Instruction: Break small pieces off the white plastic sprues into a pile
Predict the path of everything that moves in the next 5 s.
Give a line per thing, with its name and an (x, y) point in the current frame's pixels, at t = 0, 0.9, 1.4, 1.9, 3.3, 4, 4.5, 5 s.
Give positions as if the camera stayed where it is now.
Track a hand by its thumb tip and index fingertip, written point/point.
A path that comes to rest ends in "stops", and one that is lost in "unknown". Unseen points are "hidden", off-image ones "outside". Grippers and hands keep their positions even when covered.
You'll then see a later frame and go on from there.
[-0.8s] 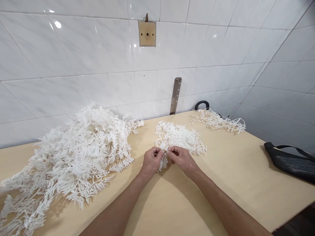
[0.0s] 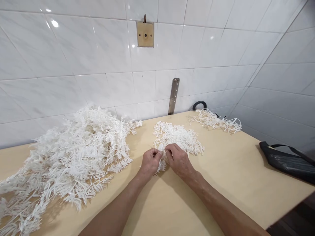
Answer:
right hand: (169, 150)/(166, 154) (171, 147)/(170, 150) (174, 145)/(172, 145) (167, 152)/(164, 151) (177, 146)/(176, 150) (167, 153)/(165, 152) (167, 152)/(165, 154) (166, 154)/(165, 158)

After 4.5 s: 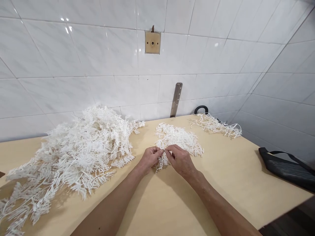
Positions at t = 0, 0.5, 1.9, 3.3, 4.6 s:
left hand: (167, 149)/(160, 155) (163, 152)/(161, 157) (160, 151)/(159, 155) (162, 149)/(161, 155) (163, 150)/(160, 156)

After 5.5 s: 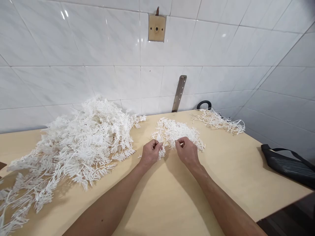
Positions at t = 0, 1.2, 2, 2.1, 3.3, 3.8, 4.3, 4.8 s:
left hand: (162, 143)/(160, 149) (163, 146)/(160, 151) (163, 145)/(160, 150) (164, 145)/(161, 151) (164, 154)/(167, 158) (160, 150)/(166, 149) (163, 149)/(163, 151) (163, 150)/(164, 151)
right hand: (177, 142)/(177, 144) (166, 148)/(165, 152) (165, 149)/(165, 152) (169, 147)/(169, 150) (170, 148)/(169, 151) (168, 148)/(168, 151) stops

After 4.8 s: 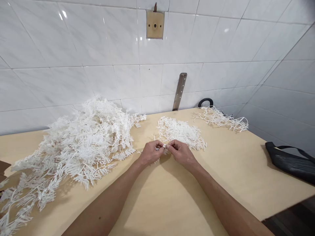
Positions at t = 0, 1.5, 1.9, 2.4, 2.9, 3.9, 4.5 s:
left hand: (164, 149)/(165, 150) (166, 152)/(165, 156) (165, 151)/(164, 155) (164, 150)/(163, 153) stops

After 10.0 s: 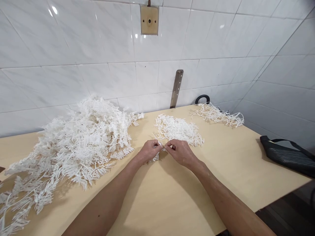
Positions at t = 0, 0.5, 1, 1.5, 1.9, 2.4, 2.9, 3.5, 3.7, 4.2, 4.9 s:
white plastic leafy sprue: (159, 149) (160, 150) (159, 146) (158, 145) (159, 146) (150, 140) (156, 145) stops
left hand: (163, 147)/(160, 151) (160, 150)/(160, 153) (159, 146)/(158, 150) (159, 146)/(157, 151) (158, 145)/(157, 151) (151, 141)/(152, 146) (160, 143)/(160, 148) (161, 144)/(157, 150) (161, 144)/(159, 149) (159, 144)/(157, 148) (157, 135)/(158, 148)
right hand: (167, 147)/(166, 150) (166, 150)/(165, 154) (163, 145)/(163, 149) (163, 145)/(163, 149) (163, 147)/(164, 151) (162, 149)/(162, 151) (167, 141)/(164, 138) (164, 146)/(163, 148) (164, 146)/(164, 149) (163, 146)/(163, 150) (179, 137)/(178, 136)

